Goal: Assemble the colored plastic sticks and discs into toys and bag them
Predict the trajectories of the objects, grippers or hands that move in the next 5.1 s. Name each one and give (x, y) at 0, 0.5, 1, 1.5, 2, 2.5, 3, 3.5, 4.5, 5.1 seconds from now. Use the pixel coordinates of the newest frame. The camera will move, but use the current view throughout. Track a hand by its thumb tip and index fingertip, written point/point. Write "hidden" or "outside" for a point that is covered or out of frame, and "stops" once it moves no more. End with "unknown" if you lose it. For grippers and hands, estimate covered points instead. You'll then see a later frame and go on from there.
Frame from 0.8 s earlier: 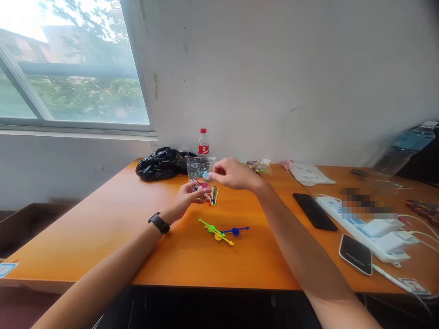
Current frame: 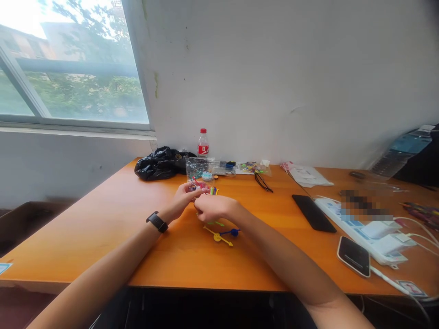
clear plastic zip bag of toys: (200, 175) (201, 173) (208, 182) (212, 186) (211, 184) (209, 183) (208, 182) stops
green stick-and-disc toy: (215, 223) (213, 213) (214, 168) (221, 159) (224, 163) (219, 165) (219, 169) (218, 181) (209, 177) (209, 181)
left hand: (208, 189)/(207, 187) (208, 194)/(208, 191) (216, 199)/(216, 195) (217, 205)/(217, 199) (217, 203)/(216, 193) (217, 203)/(216, 194) (216, 201)/(215, 190) (216, 199)/(215, 188) (216, 199)/(215, 188) (214, 193)/(215, 189)
right hand: (203, 219)/(205, 219) (203, 205)/(209, 206) (212, 154)/(213, 160) (223, 144)/(223, 151) (225, 148)/(225, 155) (220, 150)/(220, 156) (219, 158)/(219, 163) (219, 171)/(225, 179) (216, 161)/(218, 166) (215, 164)/(218, 167)

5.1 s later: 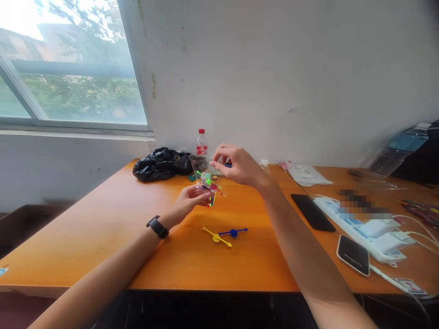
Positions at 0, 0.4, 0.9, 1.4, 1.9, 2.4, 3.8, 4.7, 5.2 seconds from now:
clear plastic zip bag of toys: (206, 179) (206, 179) (204, 179) (191, 173) (192, 173) (195, 170) (205, 183) (197, 178) (198, 178)
green stick-and-disc toy: (207, 182) (208, 184) (209, 189) (194, 182) (194, 182) (190, 178) (204, 193) (199, 186) (198, 186)
yellow stick-and-disc toy: (216, 238) (216, 238) (216, 238) (216, 238) (216, 237) (204, 215) (216, 172) (209, 187) (209, 186)
left hand: (212, 194)/(214, 190) (211, 191)/(212, 185) (211, 193)/(212, 186) (206, 187)/(205, 187) (206, 188)/(204, 188) (208, 194)/(203, 195) (216, 200)/(213, 196) (210, 191)/(208, 187) (209, 191)/(206, 187)
right hand: (213, 165)/(216, 167) (213, 167)/(218, 172) (210, 174)/(211, 178) (205, 178)/(211, 182) (206, 235)/(208, 230) (195, 202)/(191, 199) (217, 163)/(212, 162) (211, 181)/(217, 184) (226, 237)/(225, 233)

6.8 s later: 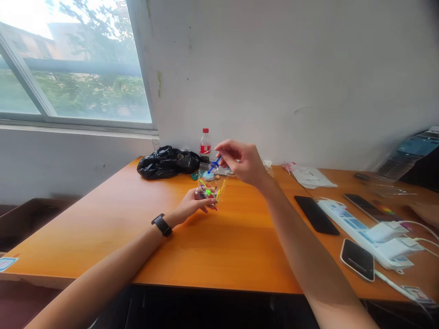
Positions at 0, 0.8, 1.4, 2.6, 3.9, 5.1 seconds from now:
blue stick-and-disc toy: (215, 164) (221, 166) (234, 194) (223, 163) (220, 172) (215, 176)
right hand: (220, 151)/(216, 154) (223, 153)/(210, 154) (223, 178)/(211, 162) (224, 147)/(218, 150) (220, 160)/(215, 160) (214, 160)/(216, 160)

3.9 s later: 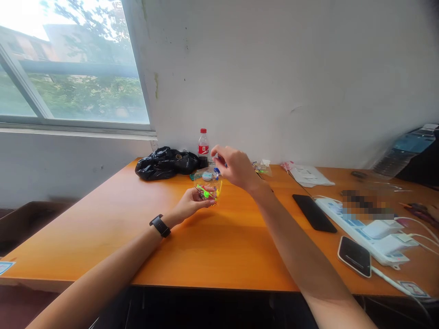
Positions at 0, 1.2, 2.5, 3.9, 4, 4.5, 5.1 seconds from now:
clear plastic zip bag of toys: (207, 185) (206, 186) (203, 184) (212, 183) (209, 202) (217, 217) (215, 228)
blue stick-and-disc toy: (216, 172) (212, 176) (206, 177) (214, 184) hidden hidden hidden
left hand: (217, 201)/(216, 195) (217, 199)/(216, 196) (213, 194)/(211, 186) (213, 193)/(215, 186) (212, 193)/(215, 186) (218, 197)/(217, 206) (215, 197)/(215, 198)
right hand: (216, 160)/(212, 160) (211, 160)/(213, 160) (206, 166)/(208, 169) (221, 176)/(219, 180) (223, 189)/(222, 194) (230, 193)/(232, 184) (221, 206)/(222, 196)

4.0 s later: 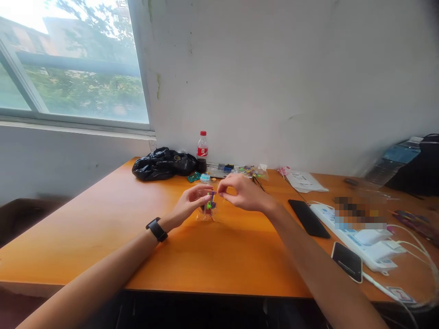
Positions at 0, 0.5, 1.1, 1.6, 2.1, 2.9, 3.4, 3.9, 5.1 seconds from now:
clear plastic zip bag of toys: (207, 205) (214, 220) (211, 232) (212, 230) (212, 230) (217, 229) (213, 226) (215, 236) (218, 222)
left hand: (211, 196)/(214, 189) (216, 200)/(215, 209) (213, 200)/(212, 201) (212, 202)/(213, 197) (213, 202)/(212, 196) (213, 204)/(212, 202) (213, 202)/(210, 198) (217, 211)/(216, 210) (211, 202)/(210, 202)
right hand: (221, 192)/(220, 197) (228, 197)/(230, 187) (219, 209)/(219, 199) (225, 200)/(222, 199) (225, 203)/(222, 204) (224, 202)/(222, 201) (226, 204)/(223, 205) (216, 209)/(217, 212) (231, 202)/(227, 202)

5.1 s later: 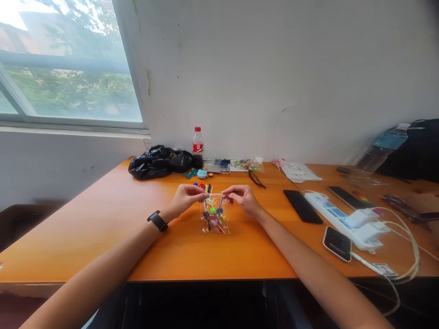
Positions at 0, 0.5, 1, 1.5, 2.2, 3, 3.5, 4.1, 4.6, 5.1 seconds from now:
clear plastic zip bag of toys: (215, 214) (218, 226) (219, 220) (218, 223) (212, 200) (243, 165) stops
pile of colored plastic discs: (199, 186) (199, 186) (199, 186) (199, 186) (199, 186) (199, 186) (199, 186) hidden hidden (209, 209)
bunch of colored plastic sticks: (209, 188) (209, 188) (209, 188) (209, 188) (209, 188) (209, 188) (209, 188) (208, 193) (210, 203) (228, 214)
left hand: (208, 195)/(207, 195) (214, 203)/(213, 204) (212, 200)/(206, 205) (211, 202)/(204, 206) (203, 187)/(201, 188) (204, 187)/(204, 194) (192, 182)/(192, 179) (205, 187)/(207, 179) (211, 197)/(213, 187) (216, 213)/(220, 200)
right hand: (227, 194)/(223, 194) (213, 204)/(215, 210) (223, 198)/(224, 203) (225, 201)/(227, 204) (219, 206)/(218, 205) (257, 164)/(251, 169) (227, 196)/(228, 187) (205, 201)/(204, 184) (204, 208)/(203, 189) (221, 225)/(215, 202)

